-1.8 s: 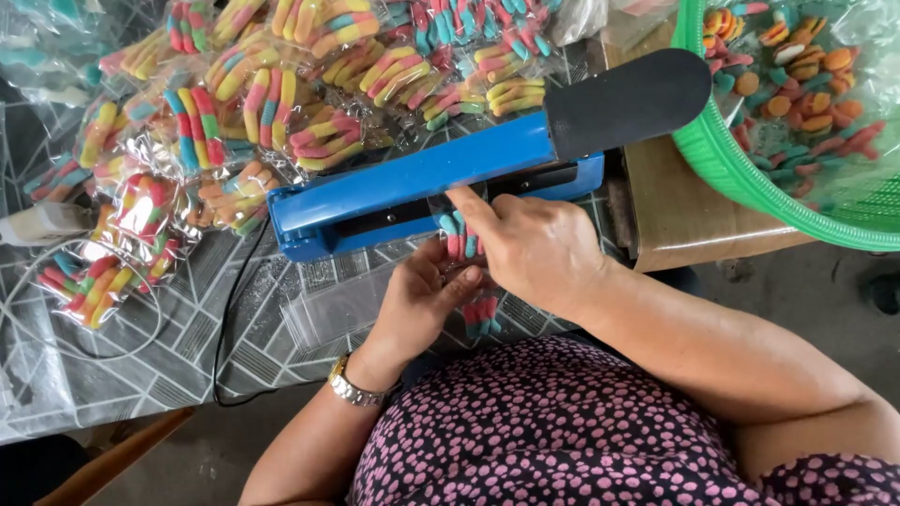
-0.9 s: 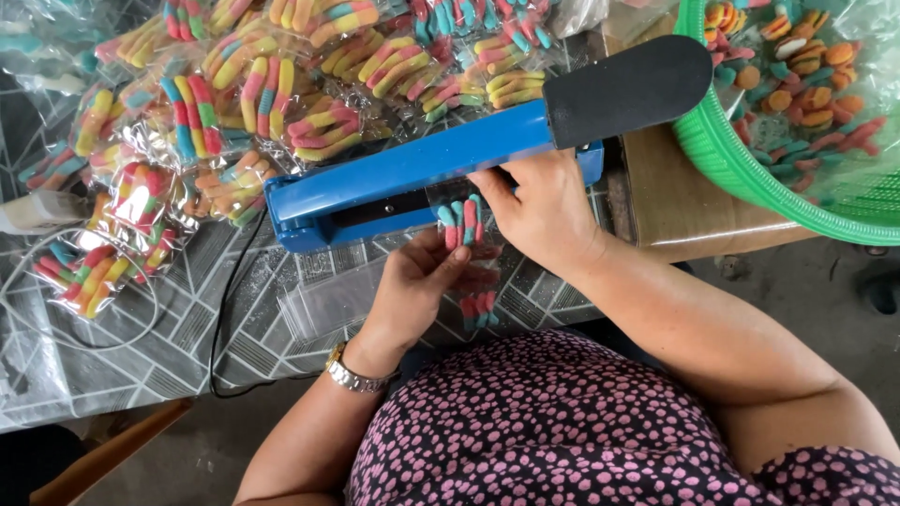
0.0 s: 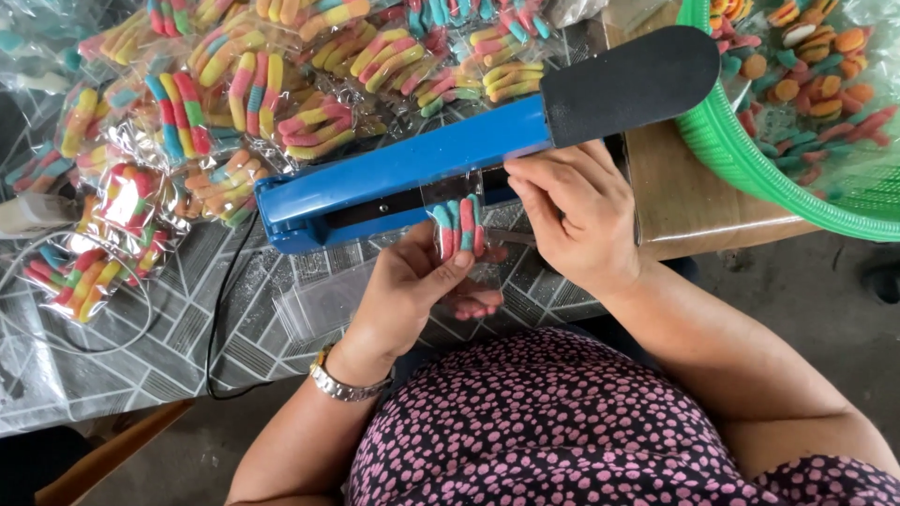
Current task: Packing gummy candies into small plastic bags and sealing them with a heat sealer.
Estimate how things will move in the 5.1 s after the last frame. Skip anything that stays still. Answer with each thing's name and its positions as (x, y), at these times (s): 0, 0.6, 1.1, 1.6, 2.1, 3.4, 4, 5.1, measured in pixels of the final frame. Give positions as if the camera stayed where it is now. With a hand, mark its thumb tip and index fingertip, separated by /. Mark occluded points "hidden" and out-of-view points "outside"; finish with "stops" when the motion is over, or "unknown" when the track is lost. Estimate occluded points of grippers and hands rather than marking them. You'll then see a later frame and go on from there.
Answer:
clear bag filled with pink and blue gummies: (461, 246) (464, 250) (487, 260) (492, 293) (484, 260) (524, 276) (527, 278) (527, 288)
black-handled scissors: (523, 239) (523, 239) (533, 242) (541, 245) (548, 247) (590, 318) (586, 318) (558, 322)
left hand: (472, 250)/(475, 245) (479, 259)/(456, 178) (499, 292)/(466, 197) (474, 256)/(473, 250) (484, 307)/(490, 213) (506, 319)/(545, 235) (508, 321)/(551, 239) (510, 343)/(544, 247)
right hand: (510, 172)/(502, 166) (538, 208)/(528, 210) (498, 222)/(492, 217) (500, 257)/(501, 252) (571, 258)/(564, 227) (612, 365)/(565, 312) (594, 355)/(560, 320) (581, 363)/(529, 323)

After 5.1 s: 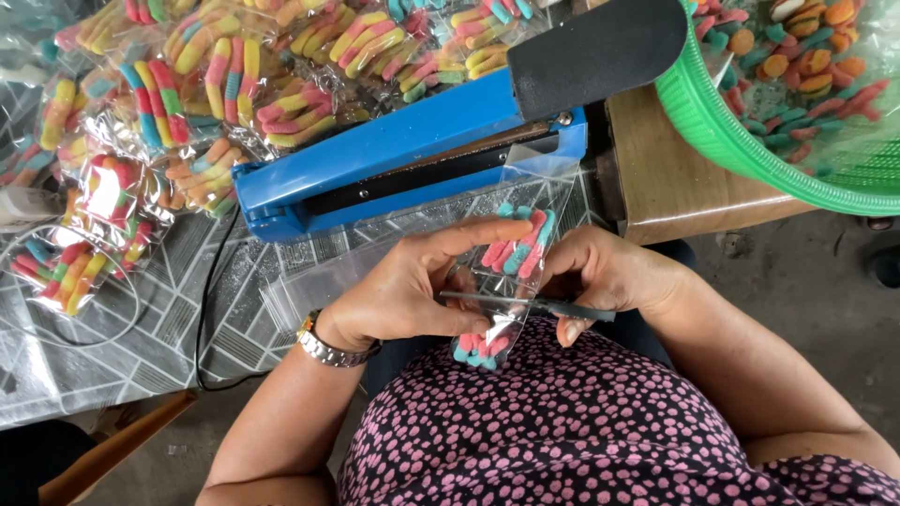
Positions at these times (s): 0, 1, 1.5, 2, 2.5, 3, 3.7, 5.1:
black-handled scissors: (541, 304) (513, 249) (527, 230) (520, 221) stops
long clear plastic bag: hidden hidden (414, 253) (420, 250) (420, 252) (460, 240) (548, 227) (557, 238)
left hand: (494, 326)/(525, 228) (352, 40)/(375, 51) (408, 256)/(398, 246) (396, 247)/(401, 252) (391, 245)/(397, 246) (463, 261)/(440, 229) (527, 232)/(515, 256) (536, 244)/(524, 270)
right hand: (566, 345)/(515, 306) (544, 261)/(527, 237) (550, 238)/(541, 223) (525, 246)/(526, 234) (511, 250)/(510, 244) (489, 232)/(493, 228) (660, 182)/(665, 171) (848, 121)/(838, 100)

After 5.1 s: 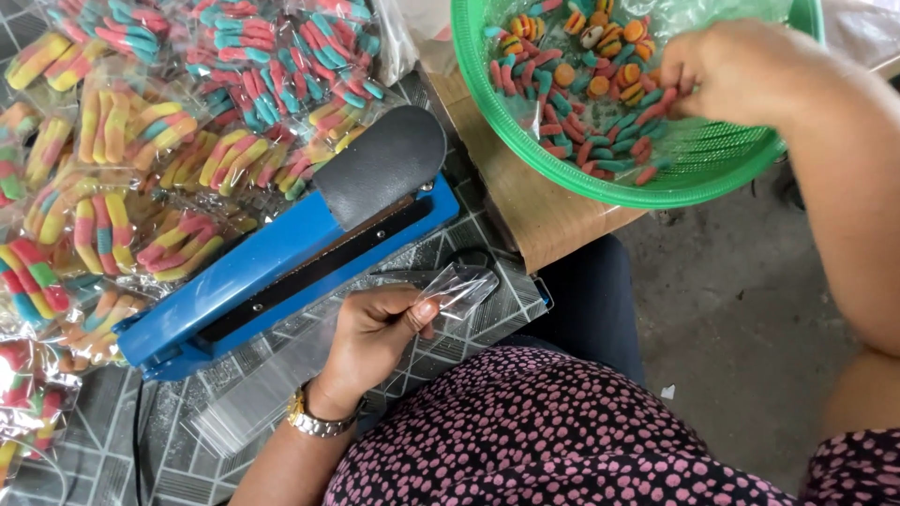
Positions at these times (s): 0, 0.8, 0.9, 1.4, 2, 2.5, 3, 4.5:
right hand: (677, 114)/(665, 98) (581, 57)/(559, 52) (567, 64)/(544, 60) (552, 47)/(544, 50) (630, 118)/(616, 94) (651, 64)/(637, 58) (638, 116)/(603, 93) (621, 91)/(590, 75)

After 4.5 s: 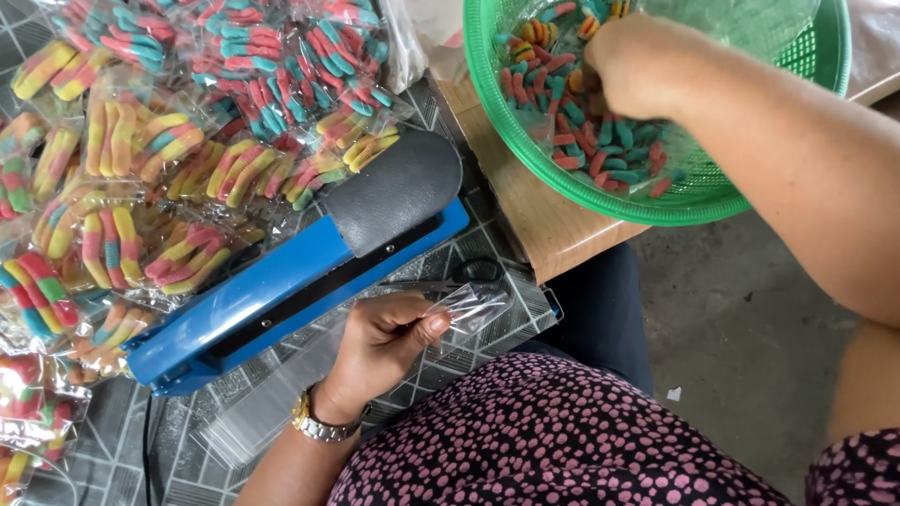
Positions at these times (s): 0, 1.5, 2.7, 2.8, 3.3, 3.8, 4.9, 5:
long clear plastic bag: (467, 306) (468, 306) (466, 313) (468, 312) (465, 313) (448, 311) (442, 305) (439, 306)
bunch of pink and blue gummy worms: hidden (640, 97) (646, 114) (643, 114) (642, 109) (682, 87) (473, 271) (467, 268)
left hand: (444, 320)/(437, 346) (444, 322)/(452, 329) (443, 325)/(449, 336) (442, 323)/(453, 330) (442, 324)/(449, 333) (431, 309)/(446, 299) (424, 318)/(437, 339) (424, 318)/(436, 336)
right hand: (634, 97)/(602, 79) (628, 115)/(620, 104) (646, 146)/(620, 133) (637, 147)/(618, 128) (645, 130)/(621, 116) (682, 98)/(671, 62) (471, 281)/(456, 261) (466, 282)/(452, 262)

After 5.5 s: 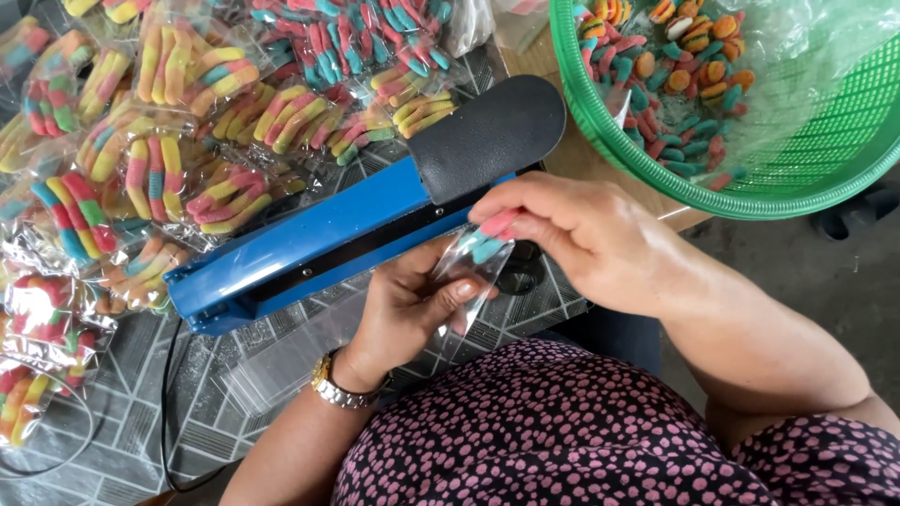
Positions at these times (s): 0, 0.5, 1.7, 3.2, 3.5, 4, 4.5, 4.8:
long clear plastic bag: (467, 270) (458, 275) (487, 297) (477, 294) (478, 289) (482, 302) (477, 307) (519, 298)
bunch of pink and blue gummy worms: (491, 236) (463, 257) (486, 289) (476, 288) (478, 281) (478, 297) (473, 306) (507, 303)
left hand: (472, 290)/(481, 243) (468, 284)/(472, 264) (504, 308)/(503, 287) (494, 311)/(492, 283) (497, 305)/(490, 270) (509, 322)/(497, 264) (500, 318)/(502, 278) (497, 310)/(499, 280)
right hand: (510, 229)/(476, 213) (466, 256)/(444, 233) (495, 285)/(480, 277) (495, 277)/(483, 266) (486, 295)/(479, 264) (483, 290)/(479, 287) (499, 316)/(498, 315) (538, 337)/(543, 342)

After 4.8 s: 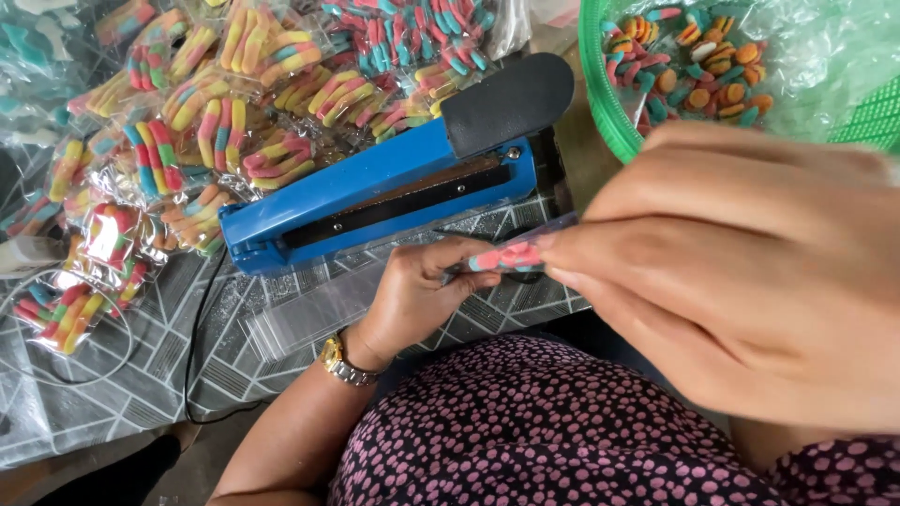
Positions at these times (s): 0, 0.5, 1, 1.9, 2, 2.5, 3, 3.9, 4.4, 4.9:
long clear plastic bag: (517, 253) (489, 256) (537, 256) (379, 238) (378, 238) (373, 208) (382, 208) stops
bunch of pink and blue gummy worms: (506, 257) (488, 262) (496, 287) (383, 247) (382, 247) (389, 243) (394, 234) stops
blue heat sealer with black handle: (392, 179) (392, 179) (392, 179) (392, 179) (392, 179) (392, 179) (385, 189) (396, 196) stops
left hand: (500, 281)/(505, 252) (491, 286)/(491, 251) (500, 305)/(500, 289) (399, 251)/(403, 258) (399, 252)/(405, 259) (394, 253)/(405, 258) (400, 242)/(418, 246) (403, 253)/(416, 258) stops
right hand: (521, 253)/(526, 258) (515, 242)/(543, 259) (516, 314)/(513, 242) (405, 297)/(360, 217) (403, 294)/(359, 211) (369, 321)/(350, 301) (368, 101)/(382, 12) (389, 114)/(413, 82) (398, 116)/(418, 80) (402, 118)/(415, 85)

